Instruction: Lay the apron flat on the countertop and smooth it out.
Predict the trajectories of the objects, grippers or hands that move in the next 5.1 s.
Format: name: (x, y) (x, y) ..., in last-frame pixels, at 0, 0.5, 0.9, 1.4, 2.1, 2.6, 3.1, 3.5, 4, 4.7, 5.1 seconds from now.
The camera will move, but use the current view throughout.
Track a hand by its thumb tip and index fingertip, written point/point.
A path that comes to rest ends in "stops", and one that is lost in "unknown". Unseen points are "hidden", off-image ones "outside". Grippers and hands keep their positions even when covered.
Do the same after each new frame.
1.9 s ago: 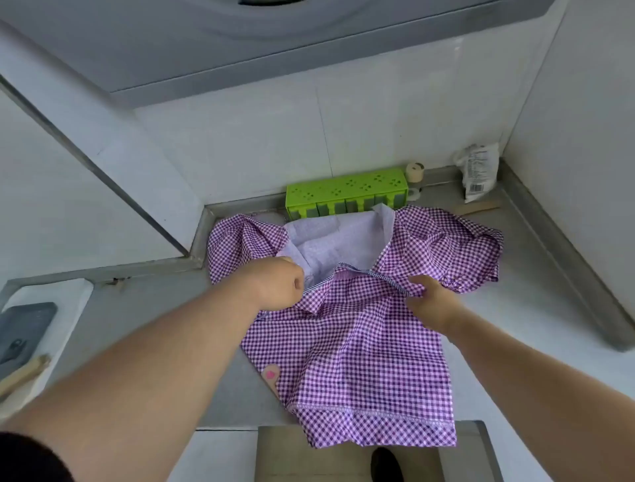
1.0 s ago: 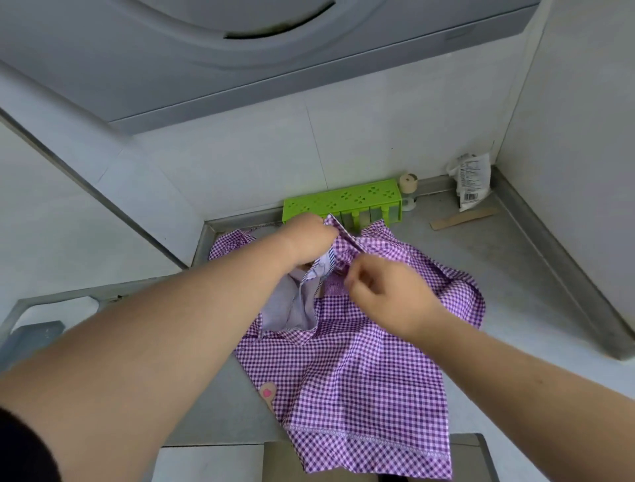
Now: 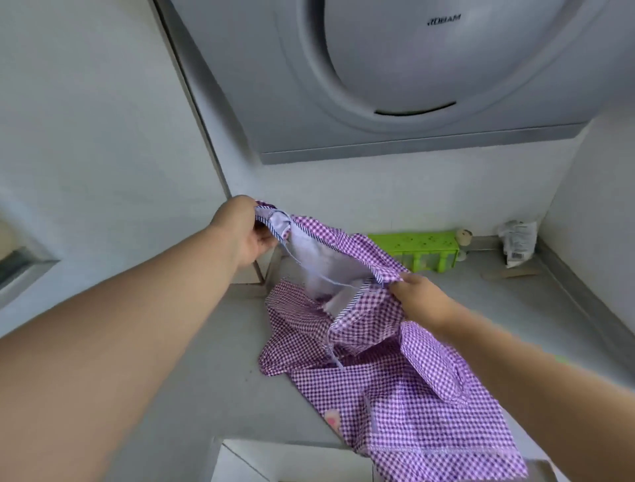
purple checkered apron: (382, 353) (316, 369) (335, 417) (335, 445) (382, 479) outside outside outside outside outside outside
left hand: (258, 216)/(273, 213) (155, 139)/(166, 148) (209, 176)/(220, 192) (360, 300)/(350, 295) (350, 334)/(351, 338) (405, 434)/(396, 412) (242, 450)/(238, 462) outside outside outside (301, 425)/(297, 434)
right hand: (387, 287)/(386, 299) (407, 209)/(408, 215) (384, 203)/(380, 244) (343, 251)/(352, 253) (445, 433)/(438, 422) (438, 445)/(427, 405) outside outside outside outside (510, 466)/(502, 461)

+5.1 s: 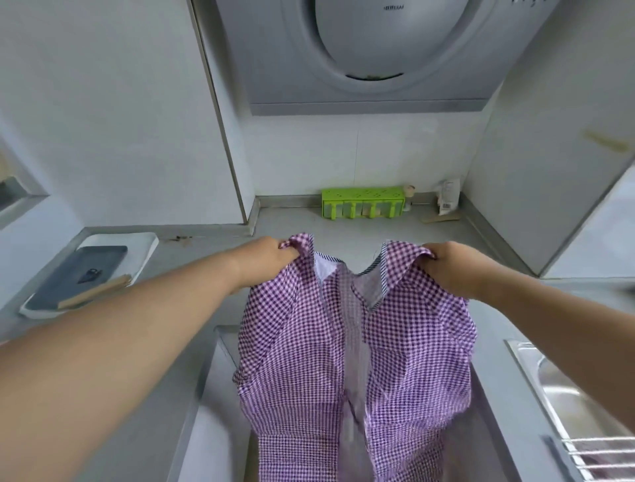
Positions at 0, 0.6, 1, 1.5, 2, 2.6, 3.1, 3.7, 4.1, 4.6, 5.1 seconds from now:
purple checkered apron: (352, 373) (364, 294) (372, 252) (356, 254) (347, 262) (340, 277) (352, 282) (356, 286) (359, 276) (354, 278) (352, 283)
left hand: (305, 243)/(298, 263) (313, 174)/(301, 203) (318, 171)/(313, 187) (310, 188)/(305, 196) (304, 201)/(305, 206) (312, 225)/(305, 221) (347, 270)/(351, 261) (341, 275)/(344, 267) (341, 273)/(346, 266) (343, 273)/(346, 266) (353, 268)/(352, 259)
right hand: (418, 255)/(416, 263) (419, 177)/(433, 201) (406, 177)/(415, 185) (393, 192)/(394, 199) (378, 200)/(384, 206) (353, 275)/(354, 250) (362, 266)/(361, 252) (445, 284)/(443, 281) (417, 234)/(414, 229) (411, 250)/(406, 248) (391, 274)/(395, 277)

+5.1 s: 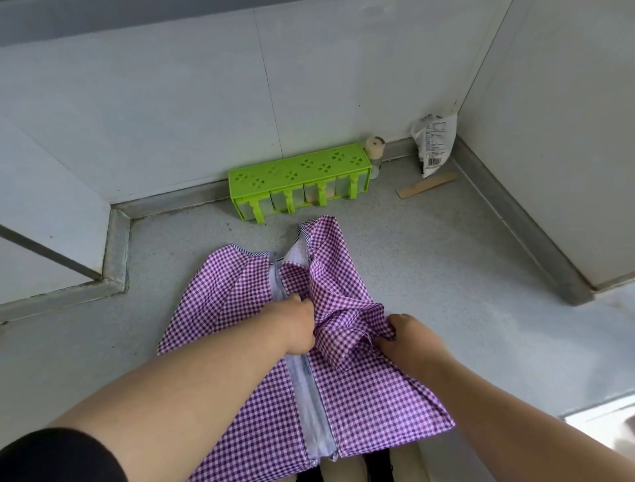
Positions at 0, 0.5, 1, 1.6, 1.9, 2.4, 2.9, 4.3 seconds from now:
purple checkered apron: (313, 363) (314, 368) (342, 357) (329, 354) (317, 362) (310, 354) (306, 358) (298, 352)
left hand: (310, 335)/(305, 304) (331, 332)/(320, 311) (347, 330)/(357, 290) (310, 343)/(320, 304) (270, 352)/(264, 306) (274, 353)/(256, 297) (245, 325)/(240, 291) (150, 285)/(144, 295)
right hand: (374, 334)/(380, 330) (389, 309)/(389, 311) (487, 220)/(476, 196) (413, 298)/(420, 255) (333, 356)/(324, 296) (311, 335)/(305, 289) (285, 343)/(312, 276) (292, 335)/(315, 268)

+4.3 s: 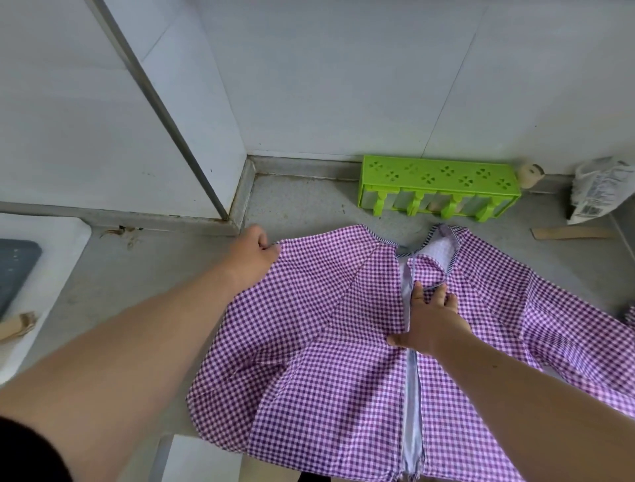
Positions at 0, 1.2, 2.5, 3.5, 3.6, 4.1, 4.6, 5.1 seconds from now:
purple checkered apron: (392, 358) (406, 355) (405, 340) (395, 324) (399, 320) (405, 319) stops
left hand: (276, 242)/(268, 249) (352, 393)/(366, 314) (324, 346)/(316, 300) (219, 299)/(229, 281) (248, 356)/(250, 345) (245, 349)/(224, 324) (187, 284)/(167, 268) (232, 334)/(233, 319)
right hand: (382, 337)/(422, 279) (412, 332)/(400, 306) (397, 366)/(391, 349) (355, 364)/(350, 298) stops

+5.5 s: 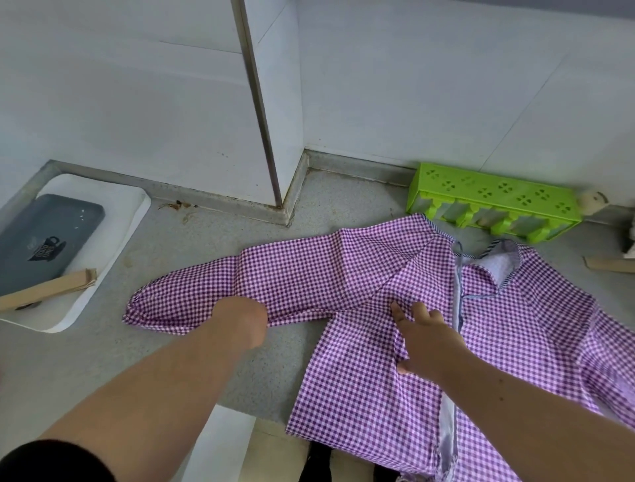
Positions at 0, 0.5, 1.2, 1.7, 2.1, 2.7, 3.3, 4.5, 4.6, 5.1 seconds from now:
purple checkered apron: (456, 333) (437, 354) (446, 361) (449, 366) (447, 350) (442, 347) (438, 357) (439, 355) (439, 362) (436, 337)
left hand: (258, 326)/(254, 322) (339, 364)/(346, 295) (414, 362)/(417, 296) (423, 353)/(435, 285) (422, 357)/(426, 285) (424, 330)/(418, 263) (415, 374)/(425, 298) (427, 351)/(427, 297) (418, 316)/(420, 288) (384, 265)/(359, 228)
right hand: (392, 364)/(395, 296) (456, 339)/(455, 303) (461, 388)/(476, 332) (504, 335)/(506, 313) (487, 264)/(482, 271) (459, 320)/(469, 284) (462, 397)/(446, 373) (455, 387)/(442, 356) (475, 359)/(461, 330) (530, 304)/(531, 277)

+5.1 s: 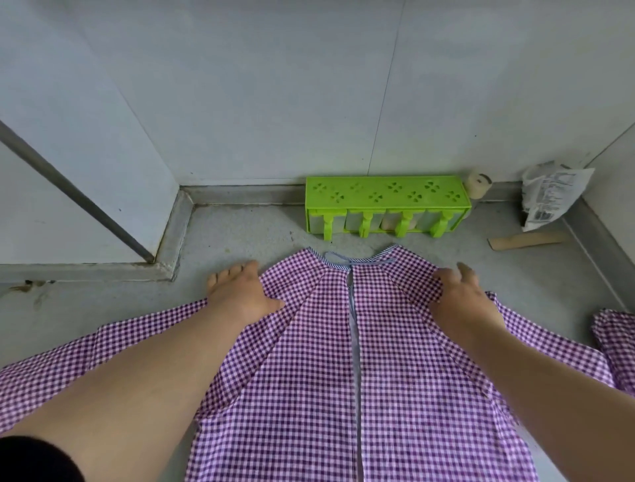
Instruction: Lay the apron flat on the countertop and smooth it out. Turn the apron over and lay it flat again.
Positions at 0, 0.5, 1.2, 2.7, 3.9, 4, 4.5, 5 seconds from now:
purple checkered apron: (354, 368) (353, 371) (375, 408) hidden hidden outside hidden hidden
left hand: (285, 299)/(254, 261) (278, 288)/(262, 293) (284, 280)/(282, 299) unknown
right hand: (440, 304)/(437, 274) (434, 294)/(441, 298) (500, 289)/(484, 288) unknown

